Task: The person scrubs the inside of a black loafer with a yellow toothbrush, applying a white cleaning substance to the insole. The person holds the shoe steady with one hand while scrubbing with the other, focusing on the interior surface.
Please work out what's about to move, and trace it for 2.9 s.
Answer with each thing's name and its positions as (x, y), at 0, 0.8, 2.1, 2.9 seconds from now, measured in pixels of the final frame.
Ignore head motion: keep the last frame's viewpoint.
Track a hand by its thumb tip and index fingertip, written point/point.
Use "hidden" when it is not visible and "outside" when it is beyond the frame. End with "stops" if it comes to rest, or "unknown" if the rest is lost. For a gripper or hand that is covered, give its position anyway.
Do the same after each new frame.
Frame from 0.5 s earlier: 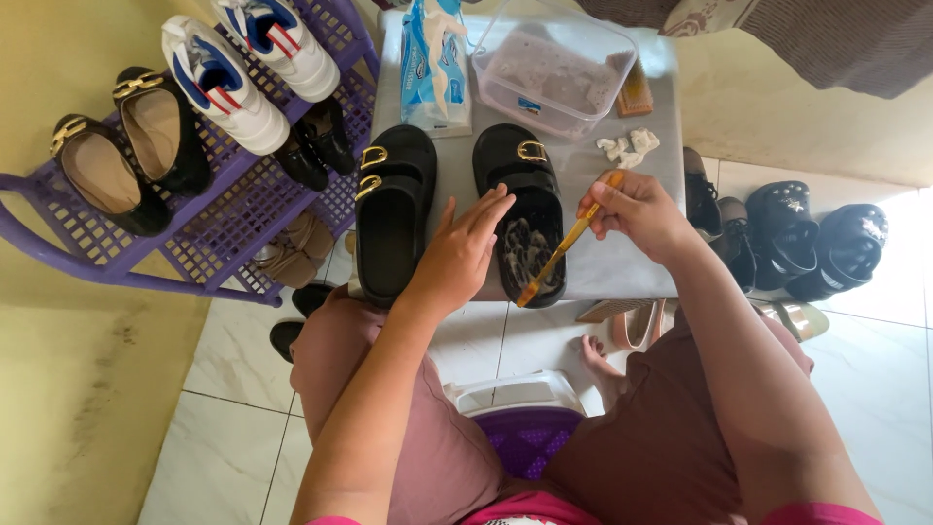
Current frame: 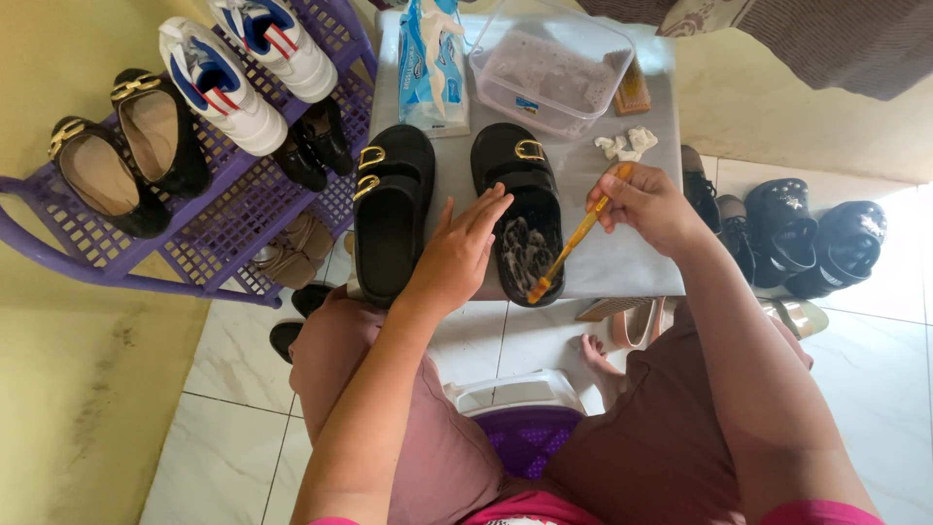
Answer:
yellow toothbrush: (580, 232) (582, 232) (601, 210) (586, 201)
right hand: (603, 177)/(594, 192) (601, 174)/(593, 190) (640, 156)/(626, 170) (631, 159)/(616, 170)

